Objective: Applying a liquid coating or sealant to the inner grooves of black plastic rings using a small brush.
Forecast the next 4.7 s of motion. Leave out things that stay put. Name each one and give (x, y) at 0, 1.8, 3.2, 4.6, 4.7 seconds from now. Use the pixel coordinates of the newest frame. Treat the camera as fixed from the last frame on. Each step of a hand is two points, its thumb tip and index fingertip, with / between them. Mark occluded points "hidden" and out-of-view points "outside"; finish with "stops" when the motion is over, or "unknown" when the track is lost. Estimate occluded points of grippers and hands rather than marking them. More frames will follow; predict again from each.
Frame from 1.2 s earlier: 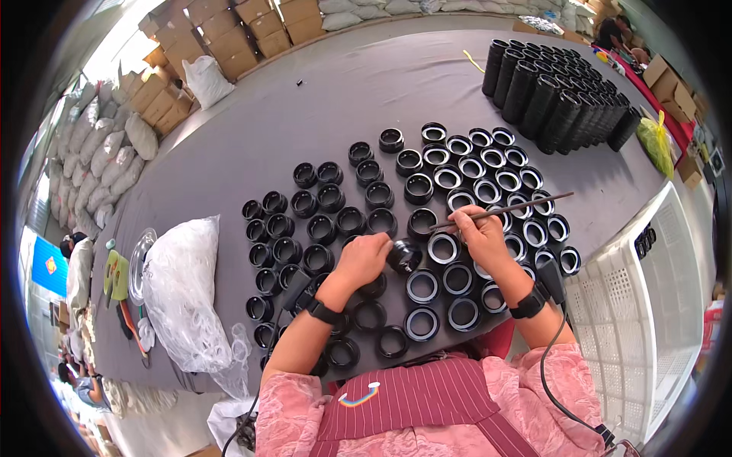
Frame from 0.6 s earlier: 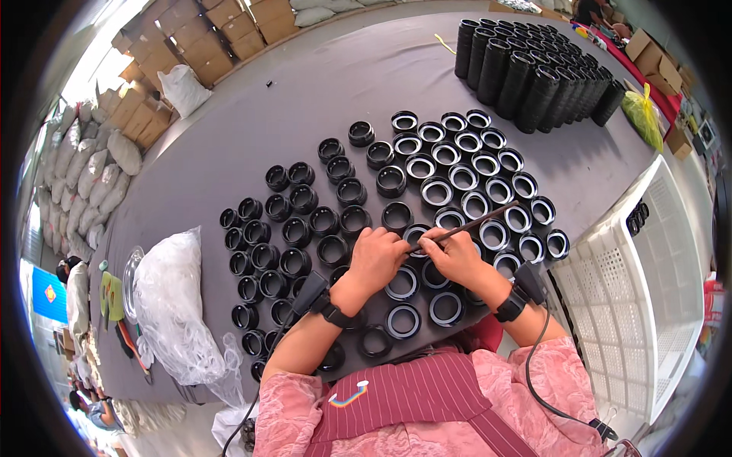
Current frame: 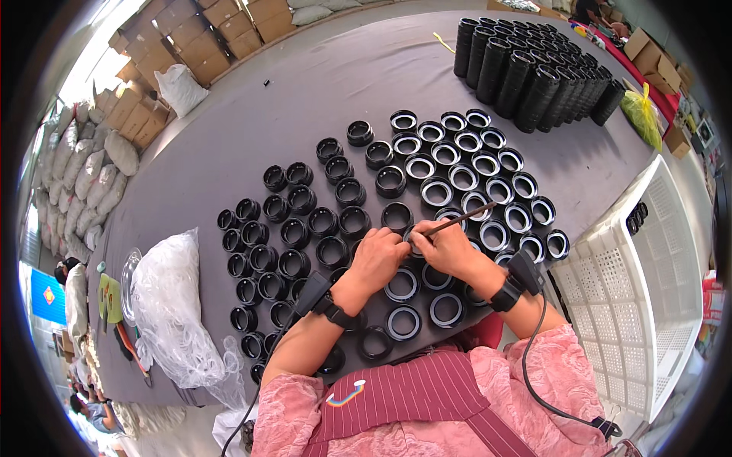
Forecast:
thin dark brush stick: (454, 222) (439, 252) (438, 256) (495, 253) (487, 245)
left hand: (401, 256)/(404, 252) (389, 300)/(390, 294) (391, 296)/(391, 291) (423, 287)/(424, 283) (423, 287)/(425, 283)
right hand: (415, 234)/(414, 235) (414, 281)/(418, 283) (416, 276)/(422, 276) (451, 276)/(452, 277) (454, 271)/(457, 273)

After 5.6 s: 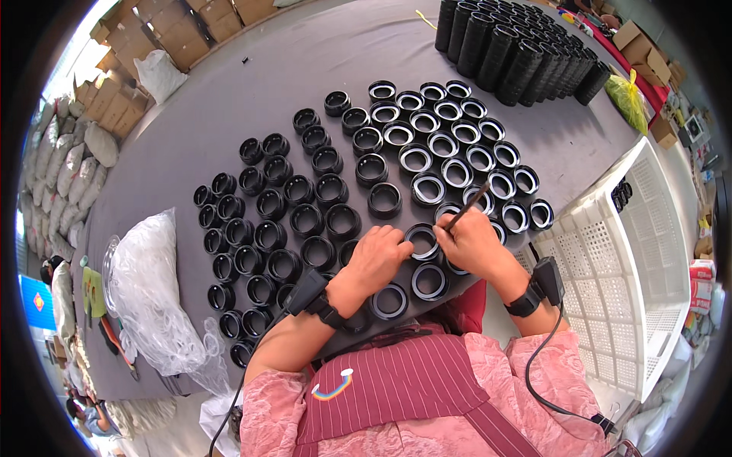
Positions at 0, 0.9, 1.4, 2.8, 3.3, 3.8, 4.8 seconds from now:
thin dark brush stick: (465, 208) (525, 210) (472, 288) (421, 299) (507, 275) (491, 282) hidden
black plastic ring: (422, 241) (419, 245) (391, 246) stops
black plastic ring: (388, 300) (388, 300) (389, 300) (389, 299) (371, 292) hidden hidden
black plastic ring: (429, 281) (429, 281) (429, 281) (429, 281) (429, 281) (431, 281) (441, 262)
left hand: (405, 256)/(405, 252) (403, 235)/(397, 238) (379, 323)/(372, 294) (375, 314)/(379, 310) (360, 283)/(362, 277) (410, 299)/(414, 294) (427, 281)/(420, 280)
right hand: (436, 230)/(440, 232) (470, 209)/(463, 214) (415, 297)/(415, 298) (396, 304)/(395, 303) (450, 274)/(446, 276) (440, 289)/(442, 292) (449, 246)/(451, 246)

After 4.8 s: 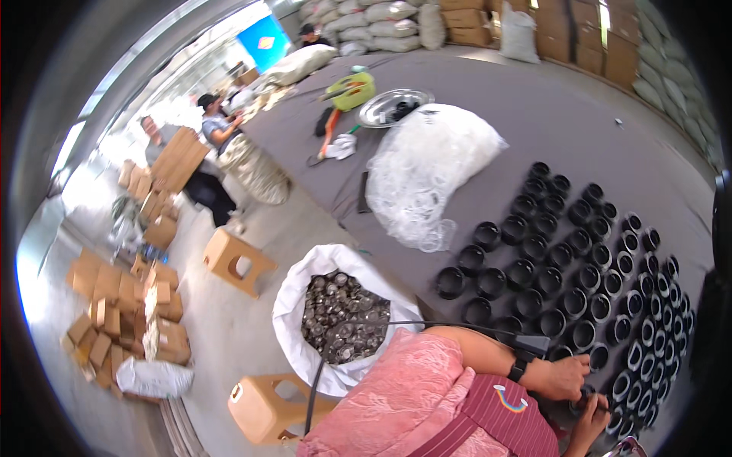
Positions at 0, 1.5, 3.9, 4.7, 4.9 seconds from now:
thin dark brush stick: hidden (612, 423) (648, 364) (641, 300) (645, 299)
black plastic ring: (581, 399) (586, 402) (564, 365) stops
left hand: (564, 397)/(562, 391) (572, 401)/(571, 397) (530, 306)/(534, 302) (457, 268)/(459, 252) (456, 269)/(460, 252)
right hand: (593, 397)/(590, 398) (607, 406)/(604, 413) (646, 331)/(645, 328) (647, 276)/(656, 263) (649, 275)/(659, 263)

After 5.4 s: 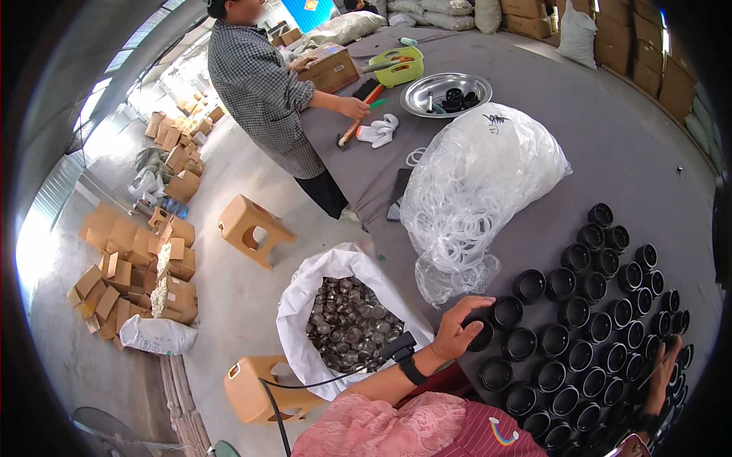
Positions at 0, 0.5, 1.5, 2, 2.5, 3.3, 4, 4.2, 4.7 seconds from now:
left hand: (482, 323)/(489, 302) (481, 324)/(489, 302) (479, 322)/(486, 304) (452, 393)/(452, 383) (437, 378)/(434, 376) (429, 376)/(423, 374) (437, 378)/(429, 376) (440, 377)/(434, 377) (450, 403)/(444, 404)

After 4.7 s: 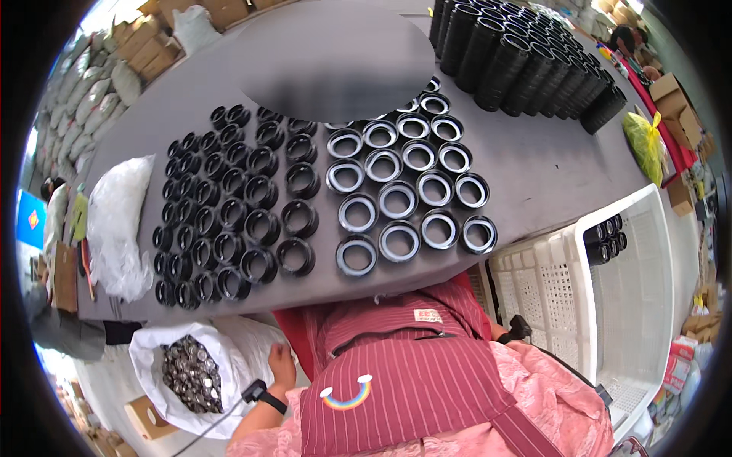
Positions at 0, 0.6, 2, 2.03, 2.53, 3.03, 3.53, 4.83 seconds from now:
thin dark brush stick: hidden (535, 261) (439, 245) (432, 248) (417, 254) (482, 243) (461, 256) (500, 230)
black plastic ring: (356, 256) (356, 256) (353, 260) (358, 263) (354, 258) (338, 258) stops
black plastic ring: (399, 241) (399, 241) (399, 241) (399, 241) (399, 241) (399, 241) (390, 243) (396, 259)
left hand: (288, 345)/(289, 351) (363, 287)/(325, 254) (358, 291)/(351, 277) (359, 291)/(351, 277) (357, 289)/(352, 276) (331, 266)/(326, 259) (380, 271)/(372, 250) (381, 261)/(378, 256)
right hand: (470, 318)/(472, 322) (504, 256)/(493, 282) (378, 260)/(380, 263) (378, 256)/(380, 259) (371, 259)/(365, 261) (428, 238)/(420, 244) (406, 249)/(401, 250) (455, 215)/(442, 218)

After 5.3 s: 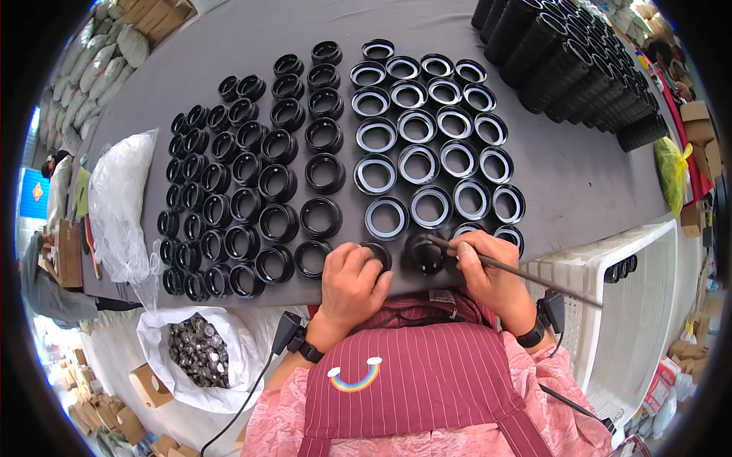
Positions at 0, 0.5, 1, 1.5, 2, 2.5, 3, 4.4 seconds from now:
thin dark brush stick: (515, 271) (474, 258) (457, 238) (458, 224) (462, 219) (497, 179) (531, 233) (470, 217)
left hand: (387, 274)/(380, 262) (380, 253)/(376, 236) (384, 253)/(377, 234) (384, 249)/(376, 235) (396, 243)/(387, 237) (418, 224)/(399, 214) (369, 195)/(367, 192) (150, 249)/(133, 238)
right hand: (461, 245)/(456, 243) (416, 240)/(414, 235) (398, 225)/(392, 221) (406, 228)/(406, 229) (408, 206)/(409, 208) (452, 171)/(443, 171) (462, 214)/(453, 215) (467, 216)/(461, 206)

